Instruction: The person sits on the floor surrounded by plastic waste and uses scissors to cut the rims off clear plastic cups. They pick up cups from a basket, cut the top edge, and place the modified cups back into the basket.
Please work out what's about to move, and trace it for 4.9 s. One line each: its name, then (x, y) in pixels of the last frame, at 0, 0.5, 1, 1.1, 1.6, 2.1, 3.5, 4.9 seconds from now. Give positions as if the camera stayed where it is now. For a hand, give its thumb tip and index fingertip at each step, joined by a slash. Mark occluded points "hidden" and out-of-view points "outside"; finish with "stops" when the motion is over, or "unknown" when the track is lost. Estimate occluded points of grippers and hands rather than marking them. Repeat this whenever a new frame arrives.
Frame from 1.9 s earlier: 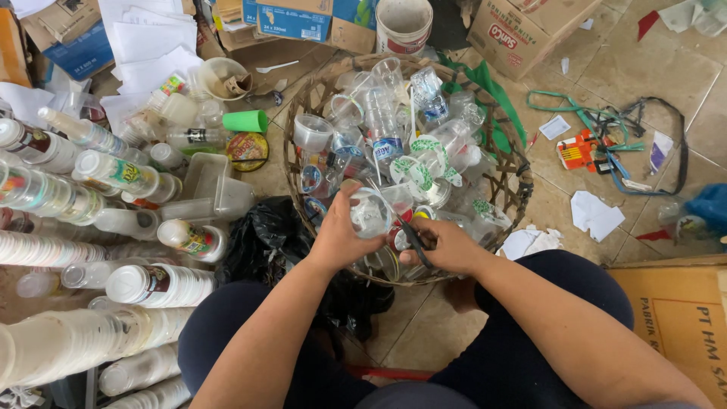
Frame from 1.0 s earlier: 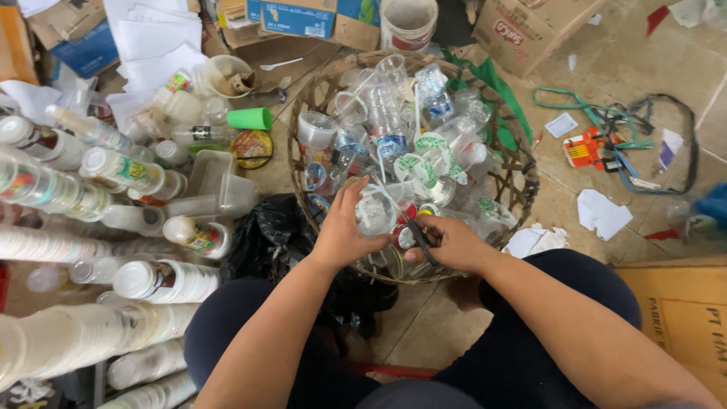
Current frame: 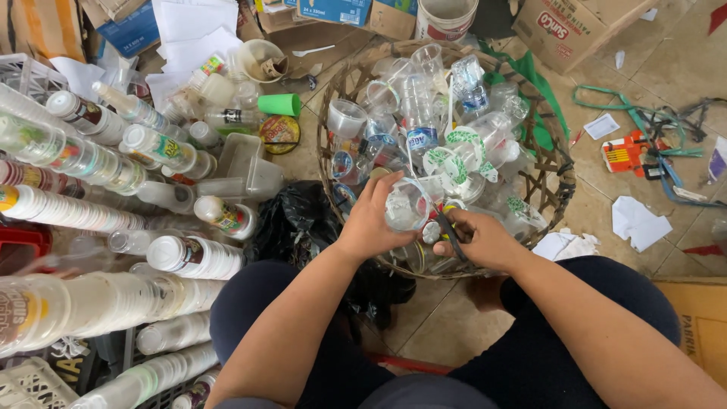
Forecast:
clear plastic cup: (404, 207) (400, 202) (401, 203) (402, 204) (400, 202) (403, 206) (388, 169) (395, 179)
black-handled scissors: (443, 223) (442, 222) (444, 222) (443, 222) (447, 222) (448, 220) (447, 199) (447, 207)
left hand: (419, 233)/(403, 169) (415, 227)/(392, 166) (419, 229)/(392, 167) (418, 230)/(393, 168) (411, 232)/(393, 166) (403, 236)/(401, 169) (418, 200)/(364, 141) (427, 209)/(366, 146)
right hand: (436, 251)/(444, 235) (435, 248)/(443, 228) (436, 247)/(441, 233) (434, 249)/(441, 234) (442, 250)/(447, 233) (443, 249)/(448, 233) (430, 234)/(431, 210) (434, 234)/(442, 220)

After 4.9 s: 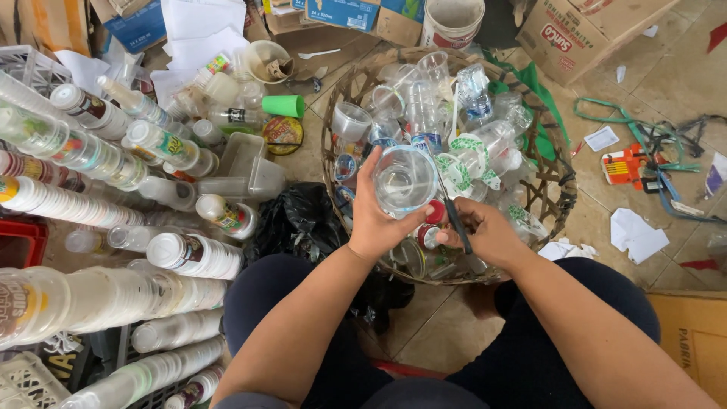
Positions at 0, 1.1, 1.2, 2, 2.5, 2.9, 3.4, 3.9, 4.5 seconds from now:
clear plastic cup: (403, 182) (404, 195) (402, 195) (408, 203) (400, 191) (401, 194) (405, 199) (405, 204) (431, 227)
black-handled scissors: (452, 211) (459, 220) (460, 221) (463, 223) (453, 224) (452, 225) (454, 224) (455, 224) (469, 198)
left hand: (434, 212)/(376, 148) (415, 233)/(390, 159) (414, 232)/(390, 163) (413, 240)/(407, 166) (425, 232)/(383, 157) (430, 237)/(391, 160) (432, 239)/(398, 166) (423, 243)/(396, 176) (439, 270)/(424, 202)
right hand: (439, 238)/(447, 224) (453, 251)/(457, 235) (452, 254)/(456, 236) (455, 253)/(459, 239) (445, 254)/(448, 242) (443, 253)/(447, 242) (445, 250)/(448, 240) (452, 255)/(455, 243) (443, 225)/(452, 211)

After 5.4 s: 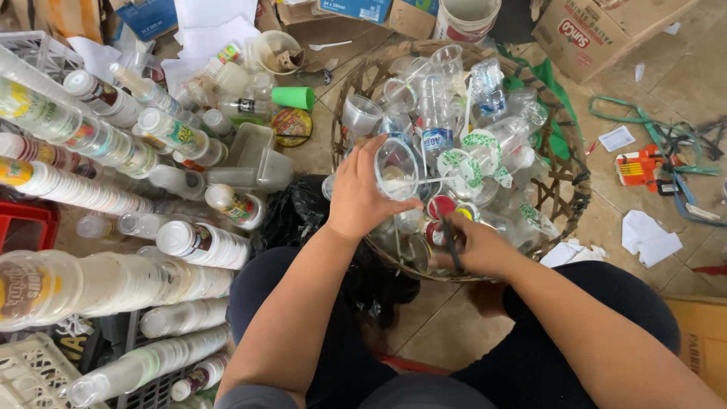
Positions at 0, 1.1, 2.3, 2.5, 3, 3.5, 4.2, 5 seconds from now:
clear plastic cup: (381, 173) (366, 200) (374, 205) (375, 206) (379, 207) (384, 214) (383, 221) (440, 191)
black-handled scissors: (446, 229) (437, 217) (440, 218) (440, 218) (441, 221) (441, 222) (440, 223) (490, 167)
left hand: (424, 203)/(383, 136) (410, 202)/(401, 147) (416, 211)/(398, 155) (419, 212)/(399, 159) (420, 215)/(396, 164) (420, 224)/(398, 170) (417, 229)/(397, 175) (445, 228)/(426, 165)
right hand: (439, 268)/(445, 236) (431, 245)/(443, 230) (446, 244)/(449, 227) (442, 246)/(449, 229) (454, 246)/(451, 227) (456, 248)/(449, 225) (456, 247)/(448, 224) (461, 194)/(469, 183)

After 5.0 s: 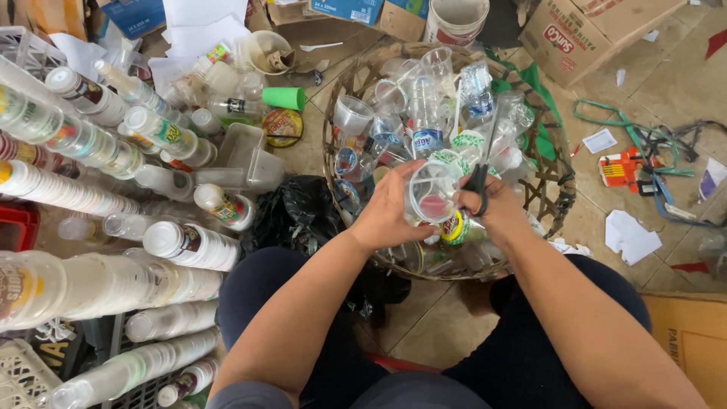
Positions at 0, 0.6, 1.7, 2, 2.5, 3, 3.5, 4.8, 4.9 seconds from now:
clear plastic cup: (432, 194) (435, 248) (423, 244) (414, 248) (406, 254) (380, 177) (360, 195) (364, 204) (364, 205)
black-handled scissors: (480, 170) (453, 201) (444, 211) (444, 210) (439, 253) (446, 211) (428, 221) stops
left hand: (437, 230)/(418, 168) (425, 299)/(445, 231) (424, 267)/(443, 204) (400, 260)/(446, 215) (381, 259)/(423, 235) (396, 208)/(374, 153) (396, 209)/(379, 160) (396, 216)/(376, 169) (395, 217)/(375, 169)
right hand: (453, 197)/(460, 186) (444, 231)/(446, 216) (428, 244)/(438, 214) (434, 261)/(435, 232) (431, 303)/(423, 271) (445, 243)/(448, 213) (440, 257)/(439, 229) stops

